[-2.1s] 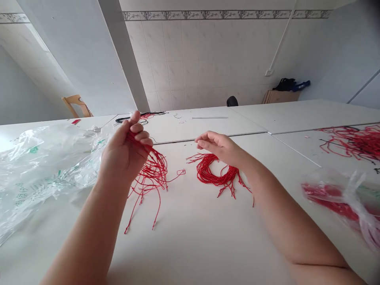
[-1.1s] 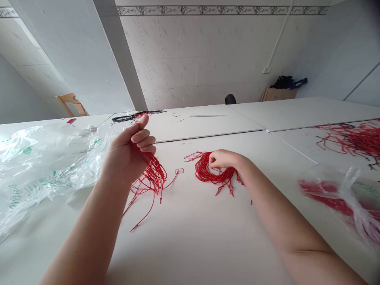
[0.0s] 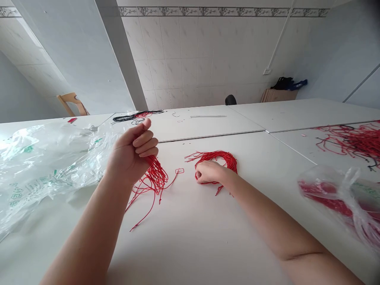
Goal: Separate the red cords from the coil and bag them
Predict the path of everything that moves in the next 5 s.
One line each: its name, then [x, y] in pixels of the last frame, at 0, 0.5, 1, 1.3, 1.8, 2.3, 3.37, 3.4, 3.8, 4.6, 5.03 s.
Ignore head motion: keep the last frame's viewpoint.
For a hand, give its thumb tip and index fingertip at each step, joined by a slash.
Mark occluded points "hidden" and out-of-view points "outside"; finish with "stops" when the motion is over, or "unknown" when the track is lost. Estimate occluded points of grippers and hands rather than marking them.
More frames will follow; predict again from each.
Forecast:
bundle of red cords: [153, 171] [152, 171] [154, 172] [163, 178] [170, 182] [170, 184] [165, 174] [165, 174] [164, 174] [170, 179] [172, 179]
red braided cord loop: hidden [219, 145] [244, 123] [242, 118] [230, 126] [220, 122] [194, 147] [194, 147] [194, 148] [195, 140] [197, 139]
left hand: [146, 125]/[145, 122] [144, 124]/[142, 122] [147, 128]/[147, 125] [178, 140]/[181, 144] [199, 159]/[196, 161] [199, 161]/[198, 162] [186, 153]/[183, 157] [185, 154]/[182, 158] [183, 154]/[179, 158] [192, 153]/[176, 164] [190, 151]/[179, 162]
right hand: [205, 185]/[204, 182] [216, 142]/[217, 143] [243, 122]/[246, 125] [241, 125]/[243, 130] [230, 116]/[228, 124] [223, 120]/[225, 119] [185, 154]/[197, 160] [185, 154]/[197, 160] [188, 153]/[194, 160] [187, 141]/[200, 149] [192, 136]/[203, 145]

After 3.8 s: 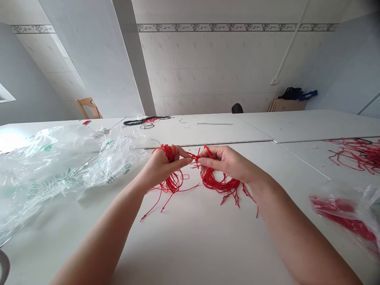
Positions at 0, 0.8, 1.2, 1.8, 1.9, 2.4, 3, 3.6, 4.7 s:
bundle of red cords: [172, 178] [177, 183] [179, 183] [177, 184] [177, 184] [176, 182] [176, 182] [168, 176] [180, 185]
red braided cord loop: [202, 154] [204, 147] [206, 146] [202, 150] [202, 150] [200, 151] [200, 151] [197, 150] [191, 163]
left hand: [191, 160]/[187, 163] [200, 160]/[184, 169] [199, 158]/[187, 168] [203, 159]/[192, 167] [200, 156]/[190, 166] [189, 146]/[186, 164] [188, 146]/[187, 164] [181, 141]/[185, 156] [194, 147]/[199, 159]
right hand: [197, 159]/[202, 166] [196, 147]/[208, 155] [201, 143]/[211, 152] [195, 151]/[203, 158] [196, 148]/[203, 157] [196, 152]/[202, 159] [197, 151]/[202, 159] [206, 150]/[213, 159] [188, 165]/[187, 152]

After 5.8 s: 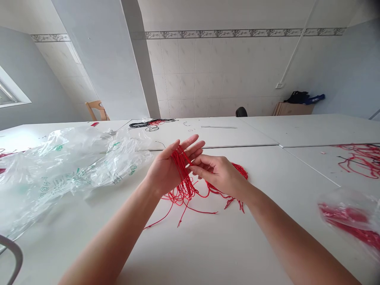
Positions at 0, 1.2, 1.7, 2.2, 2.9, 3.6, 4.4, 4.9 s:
red braided cord loop: [192, 166] [195, 167] [195, 159] [195, 157] [196, 164] [196, 165] [196, 163] [196, 158]
left hand: [182, 139]/[195, 138] [187, 143]/[203, 142] [185, 141]/[201, 140] [187, 145]/[201, 142] [186, 145]/[200, 141] [185, 142]/[205, 145] [185, 142]/[203, 144] [186, 142]/[207, 148]
right hand: [190, 167]/[192, 175] [186, 168]/[187, 168] [193, 157]/[194, 167] [199, 158]/[196, 160] [186, 170]/[190, 171] [186, 169]/[189, 171] [185, 173]/[188, 170] [193, 161]/[192, 164]

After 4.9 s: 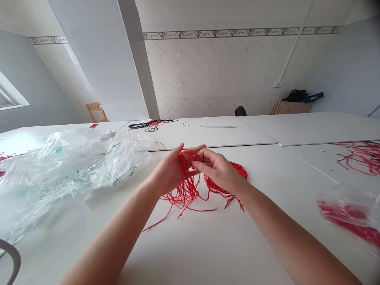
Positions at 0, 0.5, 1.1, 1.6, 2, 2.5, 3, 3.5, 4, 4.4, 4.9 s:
bundle of red cords: [186, 182] [184, 181] [188, 181] [187, 180] [187, 180] [175, 175] [173, 176] stops
red braided cord loop: [195, 158] [197, 157] [207, 154] [207, 155] [212, 153] [286, 132] [271, 162] [262, 180] stops
red braided cord loop: hidden hidden hidden hidden hidden hidden hidden [221, 179] [231, 159] [262, 135] [287, 130]
left hand: [185, 142]/[206, 148] [182, 141]/[203, 146] [182, 137]/[204, 143] [182, 136]/[205, 141] [183, 138]/[202, 143] [170, 136]/[172, 136] [166, 137]/[169, 138] [167, 137]/[171, 138] [164, 135]/[165, 136] stops
right hand: [192, 161]/[191, 164] [191, 165]/[188, 165] [210, 152]/[203, 151] [206, 156]/[198, 155] [212, 154]/[207, 155] [294, 105]/[290, 107] unknown

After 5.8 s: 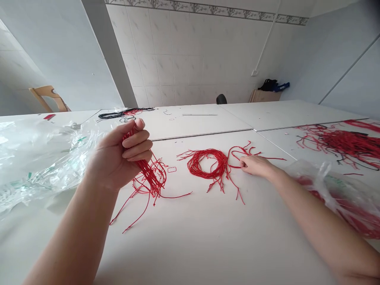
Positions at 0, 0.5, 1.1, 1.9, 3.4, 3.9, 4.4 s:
bundle of red cords: [148, 171] [148, 170] [151, 169] [151, 169] [178, 175] [174, 178] [161, 173]
red braided cord loop: hidden hidden [195, 157] [239, 121] [274, 139] hidden hidden
left hand: [138, 126]/[137, 126] [141, 123]/[137, 126] [143, 126]/[144, 128] [143, 128]/[144, 130] [214, 179]/[207, 192] [206, 184]/[198, 189] [185, 162]/[176, 170]
right hand: [248, 169]/[246, 168] [207, 164]/[206, 166] [198, 162]/[199, 164] [261, 133]/[265, 132] [308, 106]/[315, 123] unknown

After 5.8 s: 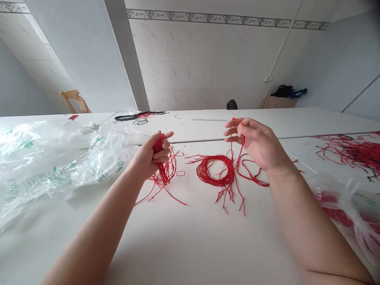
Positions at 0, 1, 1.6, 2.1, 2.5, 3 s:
bundle of red cords: [163, 165] [176, 169] stops
red braided cord loop: [239, 142] [186, 152] [181, 158] [183, 156] [183, 157] [187, 154]
left hand: [163, 131]/[171, 135] [178, 138]/[191, 142] [177, 138]/[185, 133] [177, 137]/[186, 136] [178, 137]/[188, 134] [176, 138]/[189, 136]
right hand: [236, 127]/[240, 137] [186, 149]/[181, 145] [182, 156]/[182, 155] [186, 153]/[182, 154] [184, 155]/[183, 154] [188, 146]/[187, 152]

